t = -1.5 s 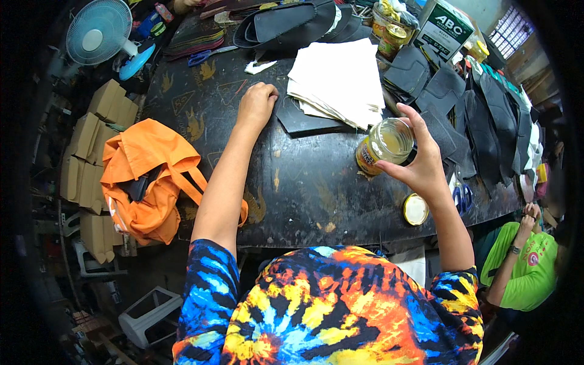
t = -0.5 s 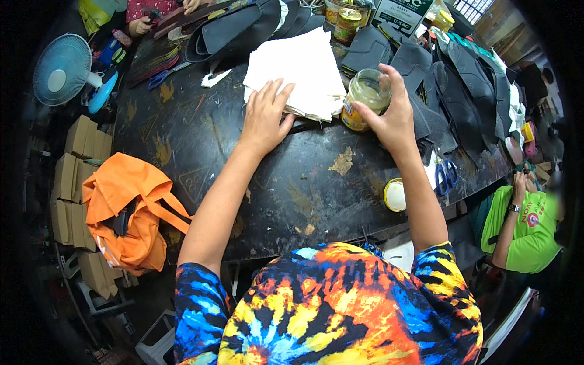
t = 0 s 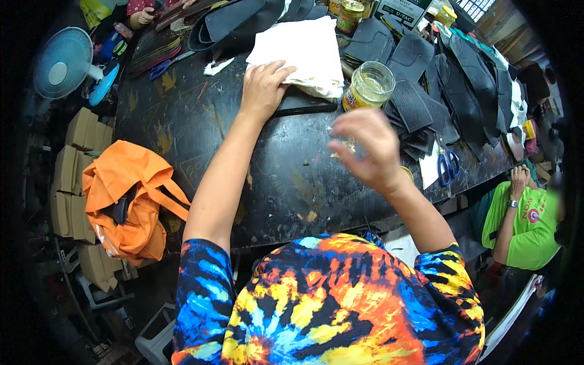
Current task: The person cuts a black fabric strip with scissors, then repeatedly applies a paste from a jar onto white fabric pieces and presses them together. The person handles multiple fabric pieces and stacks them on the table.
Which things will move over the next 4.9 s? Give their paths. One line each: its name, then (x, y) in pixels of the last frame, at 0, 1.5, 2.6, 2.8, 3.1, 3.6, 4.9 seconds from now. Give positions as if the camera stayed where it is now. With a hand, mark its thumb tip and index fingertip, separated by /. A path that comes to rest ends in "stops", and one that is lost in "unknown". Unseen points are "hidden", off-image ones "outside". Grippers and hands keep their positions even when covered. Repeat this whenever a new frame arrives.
stack of white fabric pieces: (299, 57) (188, 195) (199, 192) (199, 190) (190, 194) stops
white fabric piece: hidden hidden (181, 181) (182, 177) (207, 125) (289, 164) (294, 161)
left hand: (282, 85)/(294, 68) (203, 194)/(194, 170) (176, 175)/(179, 172) (173, 174)/(175, 172) (217, 157)/(218, 140) (306, 148)/(315, 133) (273, 141)/(256, 123)
right hand: (331, 149)/(339, 118) (302, 202)/(292, 175) (305, 245)/(291, 229) (338, 182)/(339, 152) (364, 117)/(373, 74) (393, 106)/(402, 95) (363, 107)/(377, 70)

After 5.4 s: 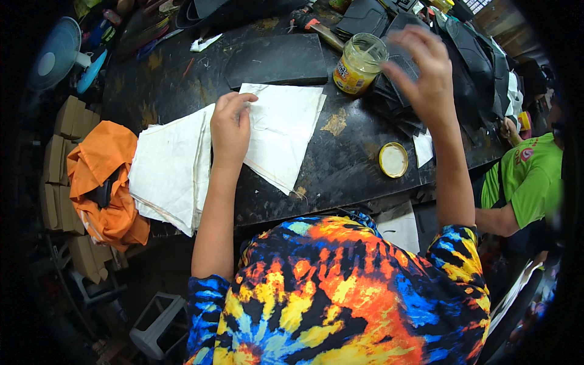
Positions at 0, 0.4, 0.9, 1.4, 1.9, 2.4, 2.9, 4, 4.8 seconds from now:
white fabric piece: (278, 132) (281, 133) (281, 133) (281, 133) (281, 133) (285, 33) (285, 40) stops
white fabric piece: hidden hidden hidden hidden hidden (279, 131) (280, 136) (277, 42) (277, 42)
left hand: (252, 110)/(251, 94) (278, 117)/(253, 99) (279, 118)/(253, 98) (279, 120)/(252, 99) (273, 121)/(252, 100) (256, 22)/(251, 5) (299, 106)/(305, 100) (304, 110)/(313, 101) (301, 110)/(308, 87)
right hand: (382, 64)/(395, 55) (323, 150)/(306, 139) (331, 144)/(310, 132) (333, 124)/(313, 107) (334, 111)/(322, 100) (371, 86)/(382, 47) (377, 46)/(394, 38) (320, 170)/(302, 156) (327, 160)/(300, 145)

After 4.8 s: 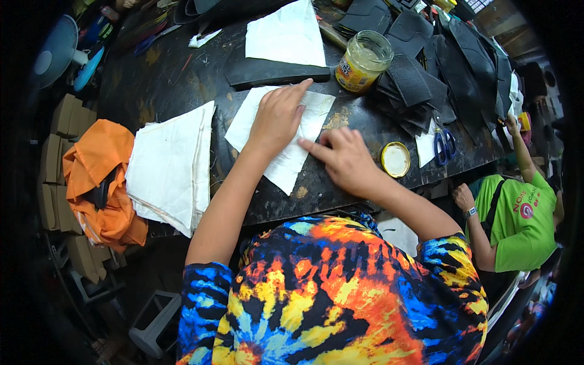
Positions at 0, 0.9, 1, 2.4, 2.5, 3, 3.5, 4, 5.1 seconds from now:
stack of white fabric pieces: (172, 167) (172, 167) (172, 167) (164, 176) (164, 177) (163, 167) stops
left hand: (302, 107)/(309, 84) (299, 107)/(304, 78) (299, 107)/(303, 77) (193, 157)/(177, 139) (192, 164)/(178, 149) (311, 137)/(304, 100) (305, 118)/(314, 100) (295, 117)/(305, 98) (291, 114)/(298, 93)
right hand: (328, 158)/(301, 144) (344, 116)/(329, 100) (343, 118)/(327, 104) (299, 207)/(275, 166) (293, 207)/(264, 169) (348, 84)/(362, 51) (357, 123)/(349, 119) (332, 123)/(314, 113) (330, 140)/(303, 127)

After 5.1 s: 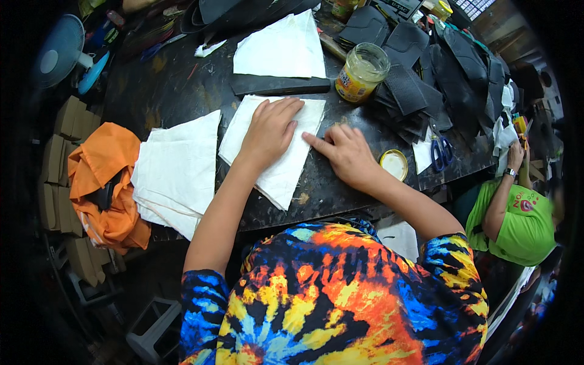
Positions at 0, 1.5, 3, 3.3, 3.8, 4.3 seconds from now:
white fabric piece: (274, 146) (266, 125) (249, 37) stops
white fabric piece: hidden hidden (261, 108) (274, 142) (274, 150) (274, 152)
left hand: (293, 124)/(300, 104) (230, 84)/(232, 80) (241, 99)/(232, 90) (251, 118)/(245, 91) (242, 125)/(241, 94) (291, 132)/(303, 113)
right hand: (330, 150)/(305, 137) (379, 54)/(395, 40) (332, 142)/(331, 108) (352, 127)/(357, 98) (328, 122)/(318, 112) (328, 119)/(318, 109)

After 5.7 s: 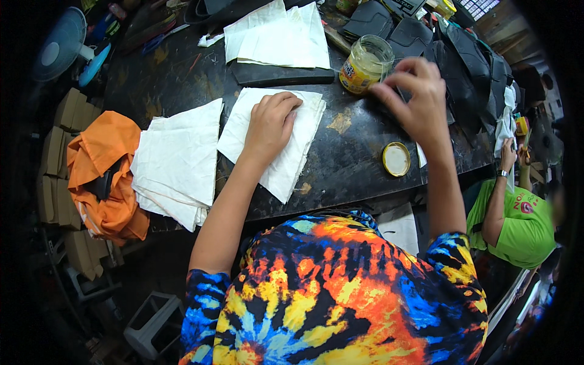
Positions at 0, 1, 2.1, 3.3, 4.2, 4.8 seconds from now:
white fabric piece: (274, 140) (274, 140) (273, 137) (240, 47) stops
left hand: (292, 115)/(298, 104) (292, 114)/(298, 103) (251, 116)/(234, 93) (297, 112)/(304, 101) (302, 119)/(309, 105) (302, 118)/(309, 103)
right hand: (378, 91)/(389, 80) (308, 193)/(286, 187) (334, 112)/(321, 85) (356, 85)/(369, 57) (333, 131)/(318, 120) (328, 152)/(316, 146)

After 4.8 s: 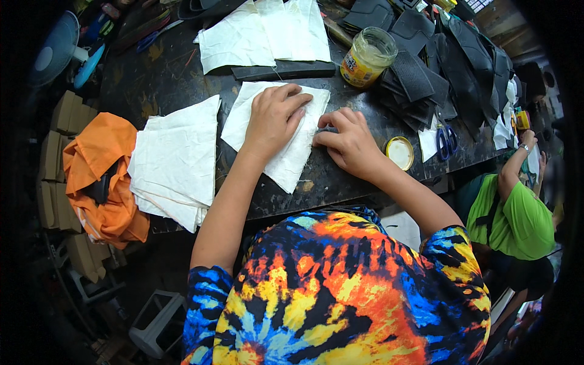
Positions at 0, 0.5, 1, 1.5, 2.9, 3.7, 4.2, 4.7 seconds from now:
white fabric piece: (277, 130) (277, 130) (277, 130) (277, 130) (277, 130) (278, 125) (277, 117) (219, 49)
left hand: (301, 112)/(308, 97) (300, 112)/(307, 98) (300, 112)/(305, 97) (297, 112)/(303, 97) (296, 103)/(300, 89) (272, 104)/(266, 75) (234, 98)/(237, 88) (192, 44)/(179, 28)
right hand: (329, 146)/(316, 141) (327, 163)/(309, 153) (332, 133)/(314, 119) (334, 111)/(323, 97) (314, 190)/(292, 187) (337, 136)/(323, 128) (342, 125)/(337, 95) (378, 87)/(391, 50)

